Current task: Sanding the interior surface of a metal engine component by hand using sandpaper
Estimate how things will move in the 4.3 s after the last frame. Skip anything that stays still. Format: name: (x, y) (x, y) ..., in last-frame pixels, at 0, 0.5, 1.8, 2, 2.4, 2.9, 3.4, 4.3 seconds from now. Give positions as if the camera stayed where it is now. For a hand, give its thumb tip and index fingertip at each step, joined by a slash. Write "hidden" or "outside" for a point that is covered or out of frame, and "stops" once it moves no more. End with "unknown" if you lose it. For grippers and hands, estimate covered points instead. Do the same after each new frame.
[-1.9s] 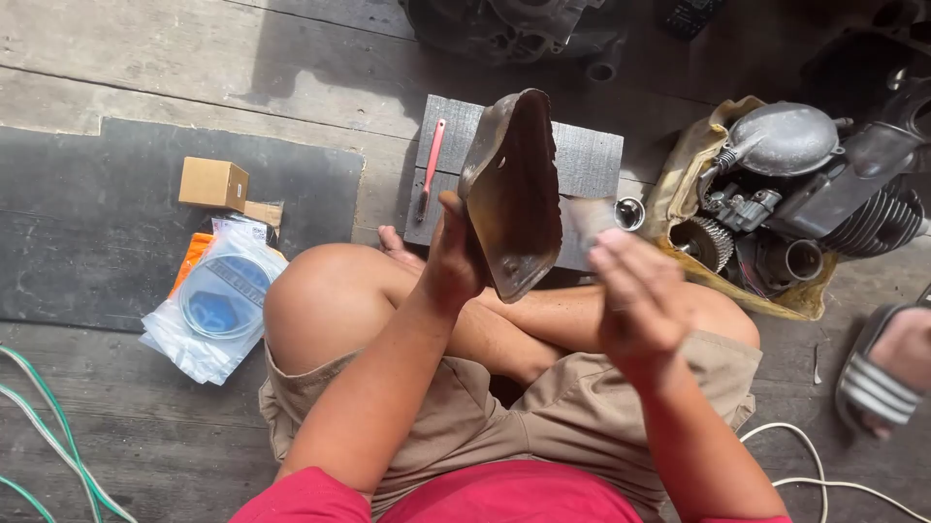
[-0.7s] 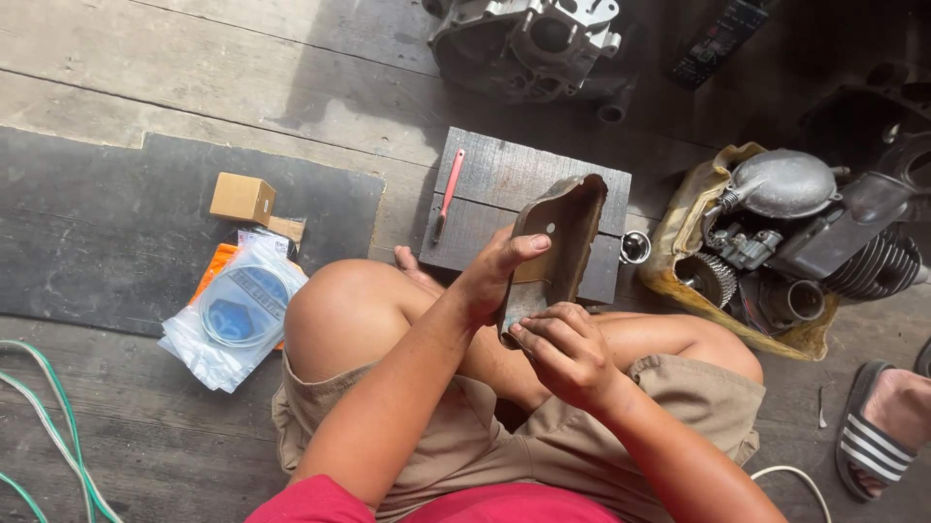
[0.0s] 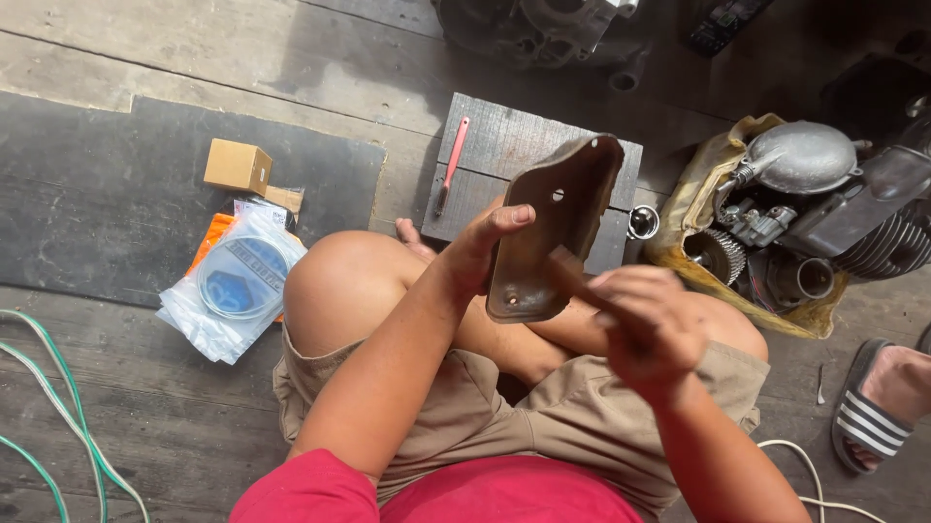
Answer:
rusty metal engine cover: (553, 228) (558, 209) (587, 217) (593, 213) (582, 209) (552, 217) (577, 268) (552, 221)
small piece of sandpaper: (570, 272) (518, 301) hidden hidden hidden (567, 245) (596, 236) (552, 211)
left hand: (531, 204)/(565, 194) (534, 211)/(571, 184) (588, 265)/(589, 181) (593, 257)/(591, 181) (597, 256)/(584, 174) (537, 296)/(536, 166) (550, 240)/(588, 260) (511, 221)/(562, 212)
right hand: (594, 310)/(597, 296) (488, 348)/(503, 272) (499, 280)/(555, 204) (498, 273)/(543, 218) (515, 246)/(529, 234) (535, 240)/(550, 231) (579, 216)/(649, 151) (514, 349)/(535, 225)

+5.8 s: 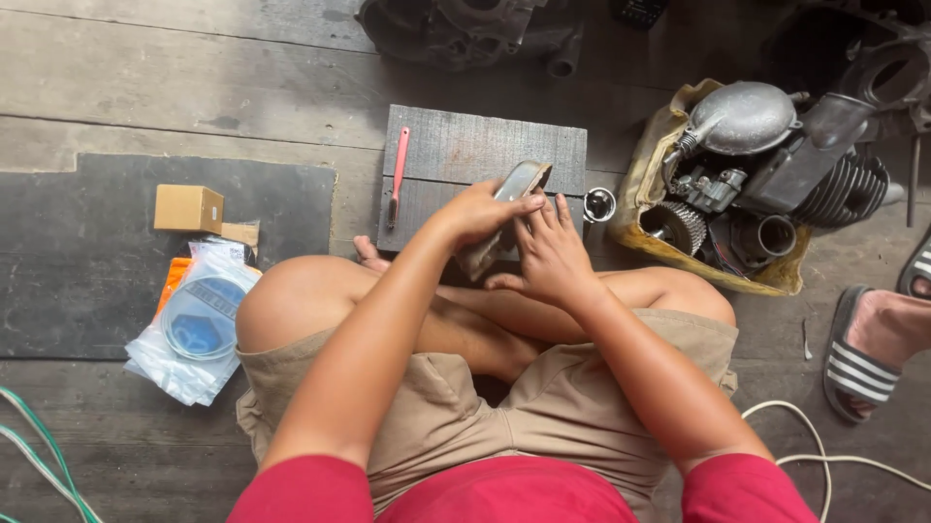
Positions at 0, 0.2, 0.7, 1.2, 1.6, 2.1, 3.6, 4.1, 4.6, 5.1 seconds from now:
left hand: (551, 205)/(525, 198) (518, 202)/(496, 186) (491, 232)/(491, 175) (475, 205)/(479, 198) (477, 205)/(480, 196) (476, 207)/(479, 199) (480, 204)/(482, 199) (483, 204)/(486, 197) (477, 202)/(483, 194) (473, 211)/(474, 195)

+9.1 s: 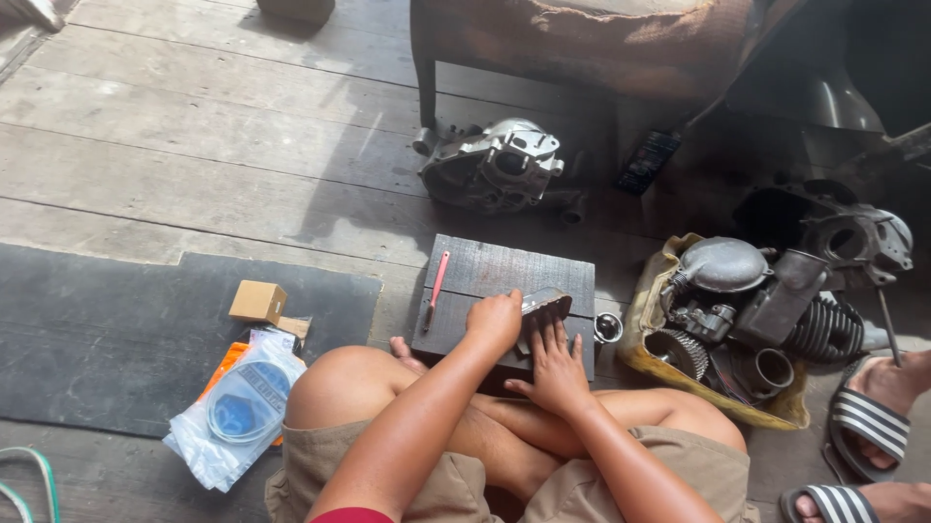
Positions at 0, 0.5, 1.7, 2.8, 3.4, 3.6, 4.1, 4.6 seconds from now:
right hand: (507, 388)/(535, 324) (515, 382)/(535, 328) (514, 377)/(542, 324) (503, 386)/(527, 331) (498, 392)/(528, 333) (499, 383)/(528, 325) (498, 368)/(536, 321) (494, 381)/(531, 326)

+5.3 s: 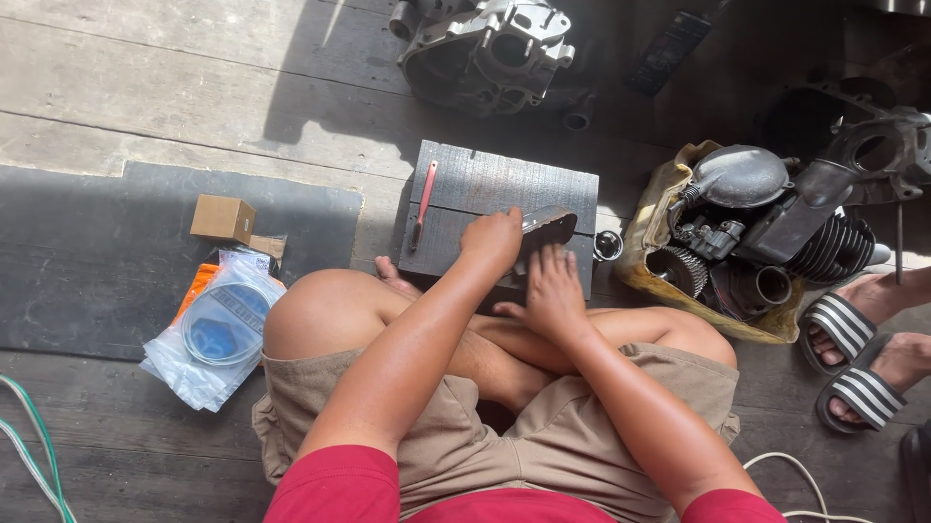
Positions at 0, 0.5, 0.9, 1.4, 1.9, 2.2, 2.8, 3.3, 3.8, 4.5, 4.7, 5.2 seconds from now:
right hand: (497, 312)/(536, 254) (496, 303)/(536, 252) (508, 303)/(544, 251) (501, 335)/(521, 263) (510, 305)/(546, 251) (501, 314)/(531, 253) (507, 309)/(533, 256) (513, 302)/(541, 254) (503, 325)/(518, 267) (509, 314)/(528, 261) (506, 314)/(526, 262) (515, 316)/(528, 268)

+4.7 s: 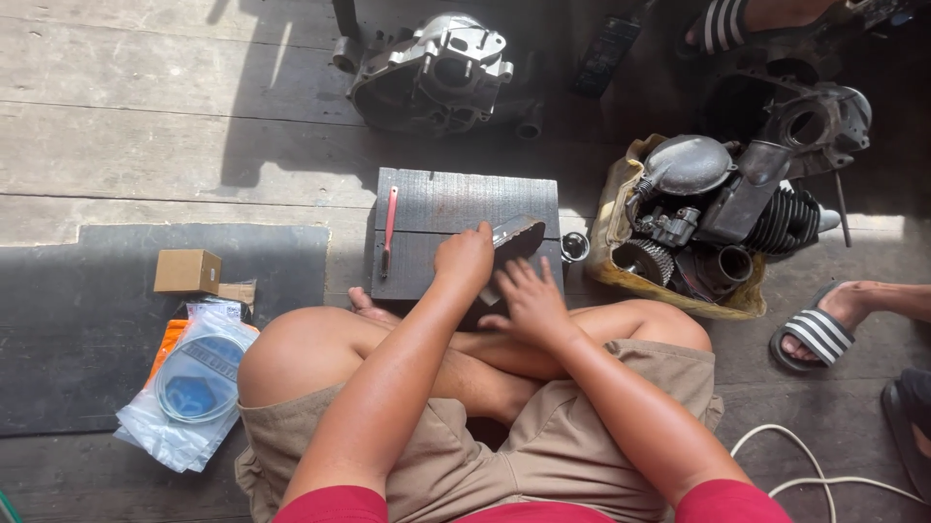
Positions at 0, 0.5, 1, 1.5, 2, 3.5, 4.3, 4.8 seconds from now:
right hand: (484, 326)/(498, 273) (493, 327)/(501, 279) (493, 315)/(508, 271) (486, 338)/(492, 281) (492, 324)/(504, 276) (483, 337)/(491, 278) stops

